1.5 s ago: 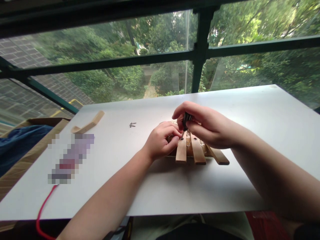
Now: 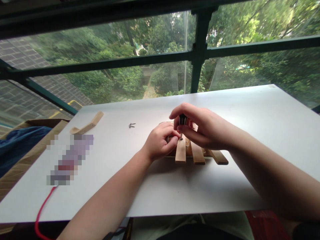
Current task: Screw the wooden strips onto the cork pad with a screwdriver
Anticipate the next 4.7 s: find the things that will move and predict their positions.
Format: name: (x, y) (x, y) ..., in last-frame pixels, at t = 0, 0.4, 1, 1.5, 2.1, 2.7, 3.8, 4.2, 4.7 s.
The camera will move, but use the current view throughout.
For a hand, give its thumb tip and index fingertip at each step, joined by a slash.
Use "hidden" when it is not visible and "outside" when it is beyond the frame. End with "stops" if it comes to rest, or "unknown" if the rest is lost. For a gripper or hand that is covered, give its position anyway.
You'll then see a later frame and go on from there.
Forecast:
right hand: (184, 129)/(173, 120) (186, 128)/(173, 120) (179, 129)/(186, 123) (182, 130)/(178, 127) (189, 129)/(171, 118) (184, 136)/(180, 132) (182, 134)/(185, 123) (183, 131)/(177, 122) (186, 132)/(176, 125)

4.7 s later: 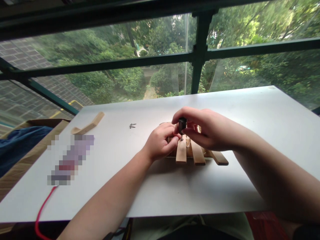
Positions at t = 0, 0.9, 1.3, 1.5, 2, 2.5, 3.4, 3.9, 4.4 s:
right hand: (187, 133)/(176, 126) (184, 132)/(176, 123) (179, 137)/(173, 122) (180, 133)/(182, 119) (178, 132)/(179, 122) (177, 139)/(177, 130) (180, 139)/(178, 132) (179, 138)/(178, 130) (183, 136)/(172, 120)

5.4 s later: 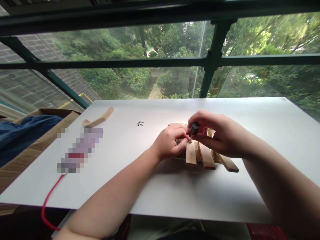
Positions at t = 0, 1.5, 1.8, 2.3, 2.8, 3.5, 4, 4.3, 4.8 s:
black-handled screwdriver: (194, 129) (199, 130) (202, 128) (200, 125) (205, 139) (210, 200) (217, 231) (220, 220) (211, 222)
left hand: (186, 140)/(189, 141) (186, 141)/(189, 141) (186, 141)/(190, 141) (186, 140)/(189, 140) (187, 158)/(193, 156) (187, 196)/(193, 190) (191, 204)/(197, 195) stops
right hand: (196, 138)/(192, 129) (197, 138)/(192, 134) (193, 137)/(197, 133) (192, 131)/(192, 131) (194, 143)/(197, 146) (212, 204)/(200, 195) (219, 238)/(208, 234) (208, 229)/(210, 216) (215, 237)/(202, 220)

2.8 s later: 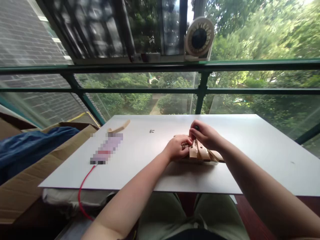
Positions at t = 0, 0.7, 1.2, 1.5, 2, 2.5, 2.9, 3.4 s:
black-handled screwdriver: (196, 129) (199, 152) (201, 159) (203, 157) (199, 159) (199, 157) (199, 156) (197, 159)
left hand: (188, 148)/(191, 146) (189, 169)/(192, 164) (191, 173)/(194, 167) (191, 173)/(194, 167) (190, 172)/(194, 167) (189, 170)/(193, 168) stops
right hand: (191, 130)/(193, 133) (200, 156)/(194, 150) (203, 165)/(198, 162) (198, 162)/(199, 159) (201, 165)/(195, 162) unknown

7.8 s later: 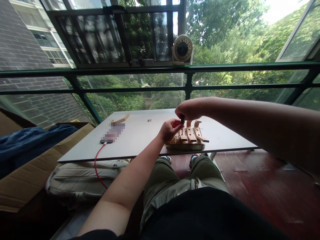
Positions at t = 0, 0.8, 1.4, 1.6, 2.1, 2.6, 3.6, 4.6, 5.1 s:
left hand: (184, 127)/(182, 124) (184, 128)/(184, 125) (184, 129)/(182, 127) (183, 129)/(182, 126) (183, 128)/(184, 126) (182, 128)/(184, 127) (184, 134)/(182, 131) (179, 135)/(184, 132) (179, 135)/(183, 133)

